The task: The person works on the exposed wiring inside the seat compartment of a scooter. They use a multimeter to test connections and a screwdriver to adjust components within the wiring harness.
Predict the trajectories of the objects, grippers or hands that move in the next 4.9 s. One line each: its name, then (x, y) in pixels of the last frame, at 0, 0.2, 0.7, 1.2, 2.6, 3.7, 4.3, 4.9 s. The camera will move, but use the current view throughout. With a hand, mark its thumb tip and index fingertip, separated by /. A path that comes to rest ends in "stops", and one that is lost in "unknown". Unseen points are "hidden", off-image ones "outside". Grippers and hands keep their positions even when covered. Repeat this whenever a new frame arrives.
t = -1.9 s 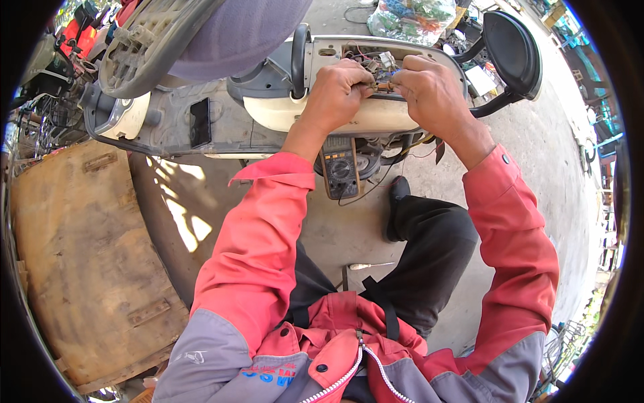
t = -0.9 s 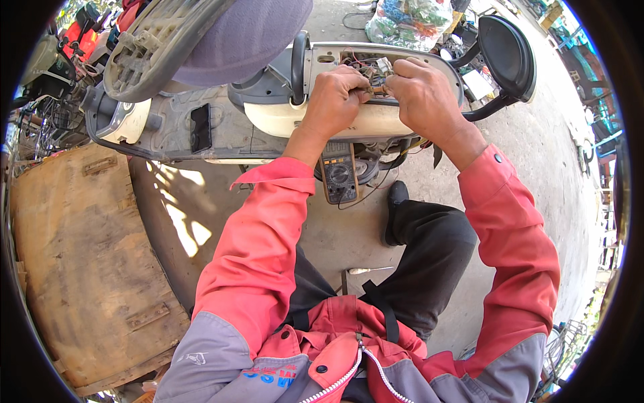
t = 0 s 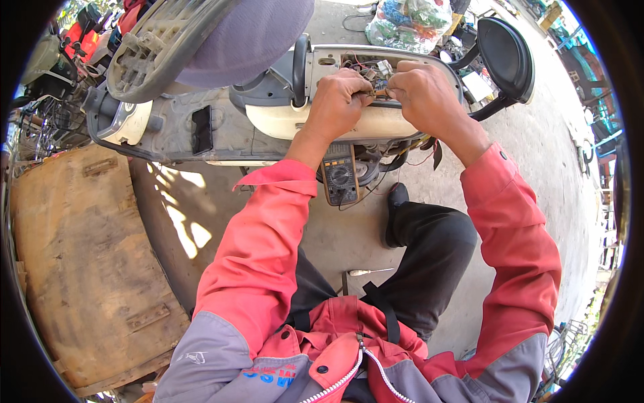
orange-red multimeter probe: (382, 93) (384, 93) (384, 93) (386, 94) (389, 94) (414, 110) (403, 122) (397, 128)
black multimeter probe: hidden hidden hidden hidden hidden (386, 105) (379, 120) (376, 125)
white wire connector with wires: (369, 94) (370, 93) (370, 92) (370, 93) (373, 93) (362, 98) (357, 106) (355, 109)
left hand: (362, 97)/(370, 87) (363, 96)/(370, 86) (363, 96)/(371, 85) (362, 95)/(371, 84) (362, 96)/(373, 85) (356, 101)/(364, 87) (347, 110)/(356, 98) (346, 114)/(355, 103)
right hand: (397, 90)/(399, 90) (397, 92)/(401, 93) (398, 92)/(401, 92) (398, 93)/(407, 97) (407, 96)/(407, 99) (402, 114)/(406, 111) (396, 126)/(396, 134) (392, 132)/(391, 141)

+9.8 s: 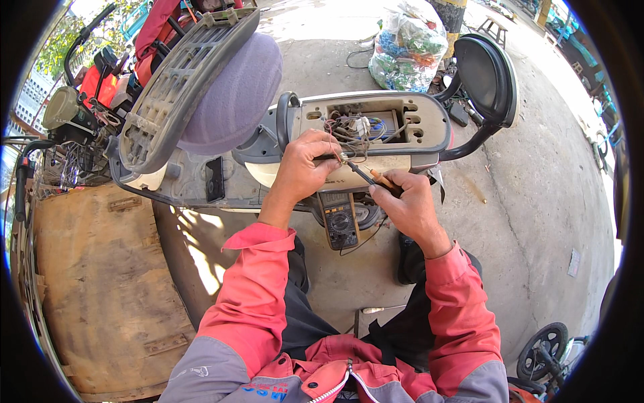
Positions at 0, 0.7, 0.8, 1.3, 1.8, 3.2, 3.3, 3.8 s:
left hand: (336, 165)/(338, 152) (324, 146)/(330, 136) (315, 139)/(320, 127) (310, 136)/(309, 129) (313, 140)/(310, 134) (336, 164)/(330, 152) (339, 169)/(336, 156) (335, 155)/(335, 158)

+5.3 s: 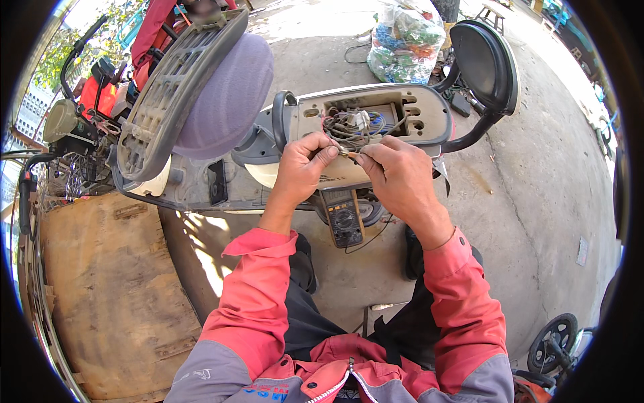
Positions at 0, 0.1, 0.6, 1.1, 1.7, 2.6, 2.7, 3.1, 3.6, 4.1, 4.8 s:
right hand: (361, 157)/(370, 159) (360, 157)/(369, 159) (361, 158)/(366, 159) (361, 157)/(367, 156) (360, 152)/(368, 155) (360, 149)/(365, 145) stops

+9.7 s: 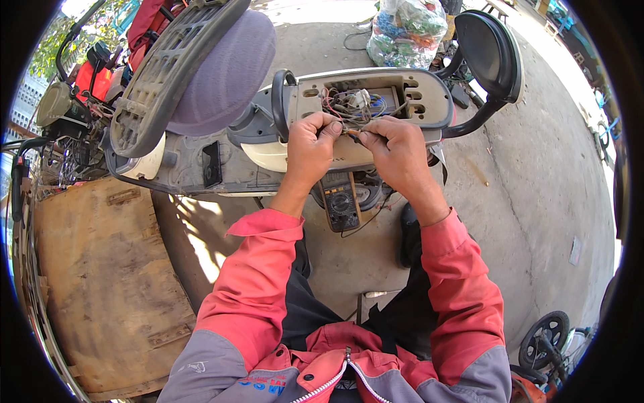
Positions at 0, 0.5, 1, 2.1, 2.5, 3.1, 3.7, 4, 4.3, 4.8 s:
orange-red multimeter probe: (355, 133) (354, 133) (381, 118) (381, 148) (381, 153) (381, 155) (386, 140) (393, 127) (398, 113) (410, 103)
black multimeter probe: (356, 140) (355, 140) (369, 147) (363, 147) (363, 150) (364, 150) (367, 136) (367, 127) (373, 120) (386, 113)
white wire connector with wires: (343, 128) (343, 128) (342, 128) (339, 131) (339, 131) (340, 131) (342, 124) (342, 119) (346, 114) (355, 108)
left hand: (339, 123)/(341, 128) (339, 122)/(341, 126) (336, 121)/(337, 127) (337, 135)/(333, 139) (337, 147)/(336, 145) (338, 154)/(339, 145) (335, 131)/(337, 111) (336, 126)/(338, 108) (334, 119)/(336, 102) (329, 115)/(333, 98)
right hand: (363, 135)/(365, 132) (362, 133)/(365, 131) (385, 120)/(387, 123) (375, 160)/(387, 159) (376, 163)/(389, 162) (378, 166)/(388, 161) (383, 145)/(386, 145) (385, 130)/(391, 134) (390, 117)/(395, 129) (402, 108)/(401, 125)

